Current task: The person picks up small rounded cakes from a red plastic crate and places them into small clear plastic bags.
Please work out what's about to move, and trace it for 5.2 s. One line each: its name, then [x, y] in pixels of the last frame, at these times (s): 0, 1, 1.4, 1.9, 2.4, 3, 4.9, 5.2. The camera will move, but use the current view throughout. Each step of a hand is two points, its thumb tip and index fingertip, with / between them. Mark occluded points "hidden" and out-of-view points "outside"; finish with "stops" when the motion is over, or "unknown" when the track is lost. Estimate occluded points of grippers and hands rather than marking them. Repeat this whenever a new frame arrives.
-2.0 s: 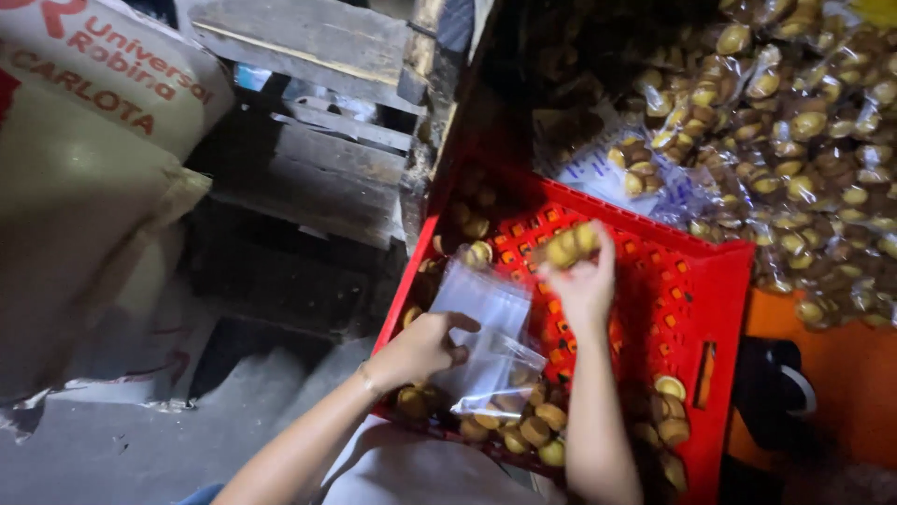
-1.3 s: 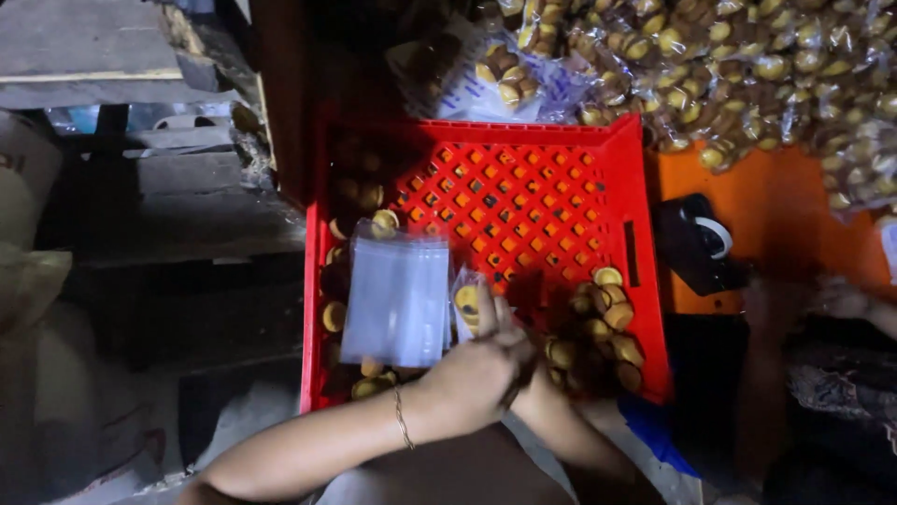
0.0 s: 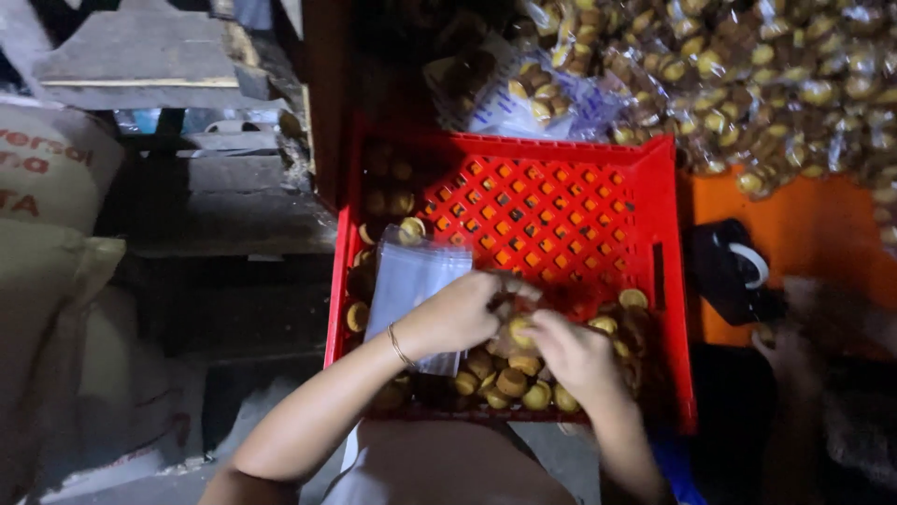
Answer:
small clear plastic bag: [513, 328] [703, 281] [703, 281] hidden hidden hidden hidden hidden
small clear plastic bag: hidden [394, 356] [315, 343] [304, 346] [303, 362] [364, 305] [507, 332] [753, 276]
handful of small round cakes: [510, 337] [692, 293] [692, 293] hidden hidden hidden hidden hidden
handful of small round cakes: hidden hidden hidden [397, 168] [385, 190] [406, 254] [505, 339] [740, 280]
left hand: [521, 314]/[537, 299] [407, 318]/[398, 320] [310, 323]/[311, 319] [298, 347]/[309, 326] [305, 352]/[342, 336] [396, 307]/[417, 282] [504, 310]/[518, 301] [394, 350]/[406, 339]
right hand: [532, 339]/[531, 333] [415, 327]/[416, 321] [379, 226]/[363, 213] [414, 189]/[428, 161] [405, 199]/[408, 175] [415, 282]/[423, 226] [519, 325]/[530, 297] [771, 296]/[778, 273]

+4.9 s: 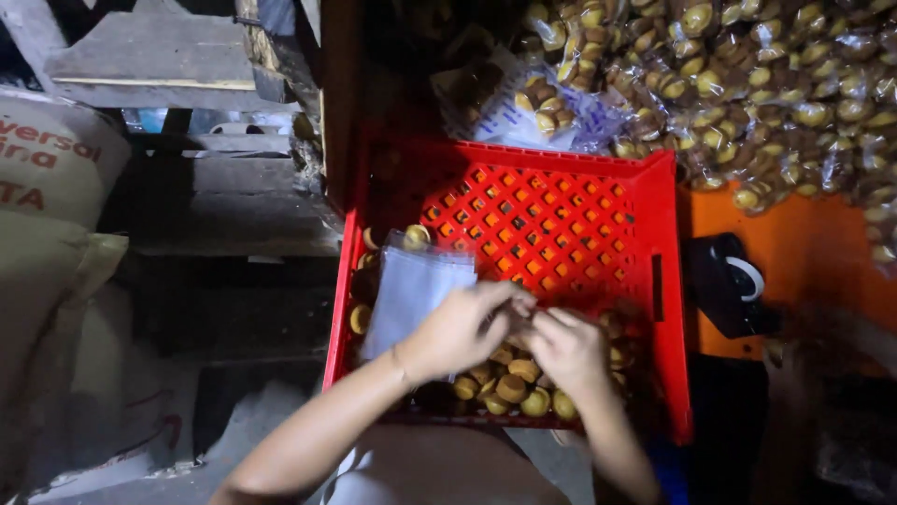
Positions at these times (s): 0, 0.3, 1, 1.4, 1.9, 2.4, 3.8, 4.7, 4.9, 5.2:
stack of clear plastic bags: [416, 297] [416, 297] [416, 297] [416, 297] [416, 297] [397, 313] [585, 254] stops
small clear plastic bag: [516, 337] [751, 291] [679, 277] [679, 277] hidden hidden hidden hidden hidden hidden
small clear plastic bag: hidden hidden [366, 390] [381, 429] [359, 428] [288, 388] [350, 471] [323, 423] [345, 403] [365, 390]
handful of small round cakes: [513, 344] [738, 295] [668, 292] [668, 292] hidden hidden hidden hidden hidden hidden
handful of small round cakes: hidden hidden hidden hidden hidden hidden [423, 291] [416, 253] [396, 265] [414, 245]
left hand: [510, 316]/[524, 308] [399, 356]/[410, 345] [373, 355]/[398, 354] [374, 396]/[366, 409] [345, 382]/[327, 405] [276, 366]/[295, 360] [331, 439]/[363, 423] [341, 368]/[375, 357] [362, 363]/[391, 345] [378, 359]/[401, 344]
right hand: [523, 333]/[534, 306] [768, 311]/[775, 288] [399, 358]/[412, 335] [440, 365]/[451, 376] [418, 383]/[430, 395] [438, 308]/[433, 294] [444, 293]/[436, 275] [423, 271]/[446, 235] [408, 283]/[424, 244] [413, 263]/[450, 226]

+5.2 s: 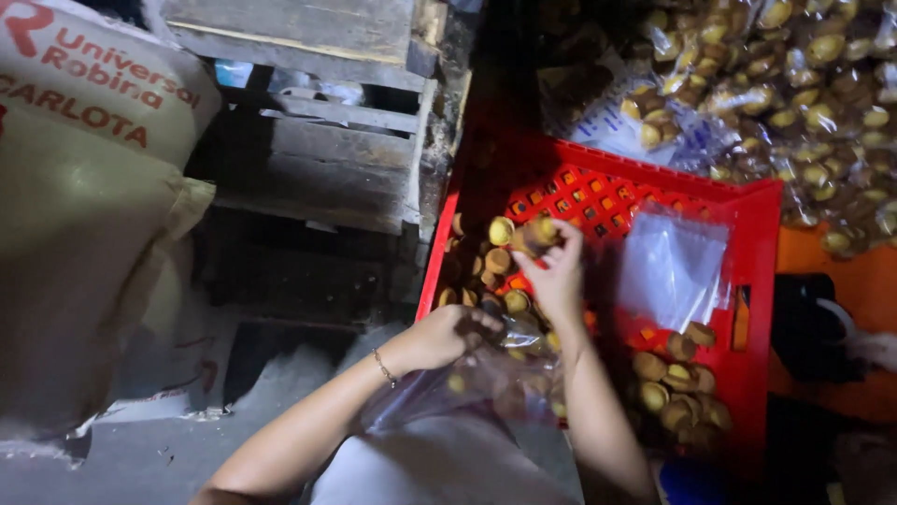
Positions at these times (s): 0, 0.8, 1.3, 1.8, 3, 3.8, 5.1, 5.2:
small clear plastic bag: [493, 372] [533, 394] [539, 417] [537, 412] [811, 343] [788, 361] hidden hidden
small clear plastic bag: hidden hidden hidden hidden [544, 378] [461, 367] [456, 403] [463, 411]
handful of small round cakes: [534, 236] [561, 264] [531, 399] [531, 393] [802, 347] [787, 368] hidden hidden
handful of small round cakes: hidden hidden hidden hidden hidden [495, 287] [512, 260] [493, 306]
left hand: [482, 343]/[502, 332] [502, 368]/[509, 352] [525, 418]/[537, 364] [520, 417]/[541, 351] [537, 356]/[539, 356] [415, 360]/[423, 356] [416, 377]/[435, 381] [417, 382]/[438, 388]
right hand: [508, 253]/[551, 222] [532, 287]/[570, 235] [517, 373]/[500, 360] [547, 385]/[539, 384] [836, 329]/[830, 328] [486, 304]/[495, 293] [503, 280]/[511, 256] [493, 313]/[497, 293]

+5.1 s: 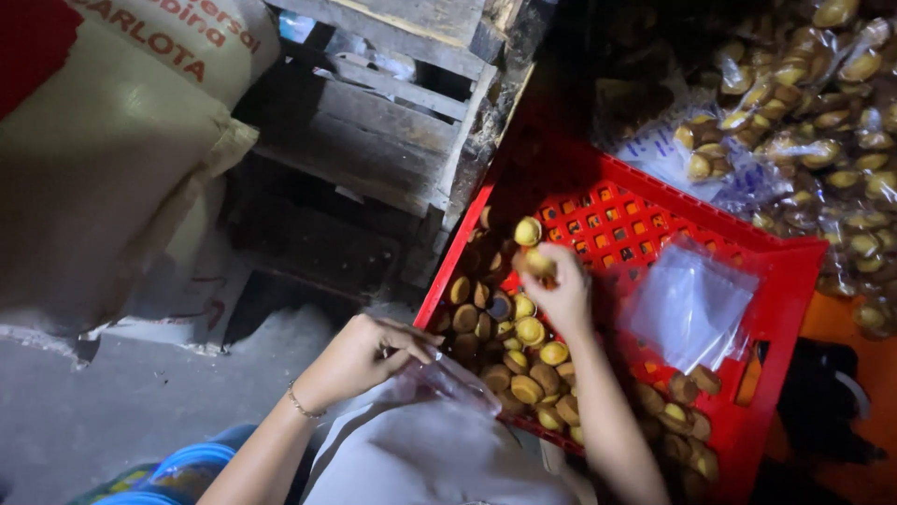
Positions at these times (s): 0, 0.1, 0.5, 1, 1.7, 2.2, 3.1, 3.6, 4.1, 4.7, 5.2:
small clear plastic bag: [451, 386] [457, 395] [485, 415] [500, 431] [484, 417] [478, 397] [482, 376] [522, 380] [614, 402] [845, 407] hidden
small clear plastic bag: hidden hidden hidden hidden hidden hidden hidden [425, 436] hidden hidden [465, 364]
handful of small round cakes: [534, 262] [505, 303] [501, 284] [485, 270] [516, 271] [502, 291] [479, 354] [508, 368] [609, 408] hidden hidden
left hand: [418, 351]/[435, 359] [418, 357]/[437, 367] [431, 387]/[465, 392] [448, 404]/[483, 406] [436, 385]/[468, 393] [441, 376]/[461, 371] [488, 366]/[505, 328] [508, 374]/[528, 332] [605, 379]/[612, 368] [549, 374]/[542, 375] [440, 333]/[423, 333]
right hand: [520, 281]/[534, 258] [504, 310]/[512, 291] [496, 295]/[530, 269] [463, 286]/[486, 254] [488, 286]/[524, 254] [474, 317]/[508, 271] [531, 332]/[542, 315] [554, 333]/[560, 321] [629, 396]/[635, 398] [730, 345]/[730, 327] [515, 387]/[503, 381]

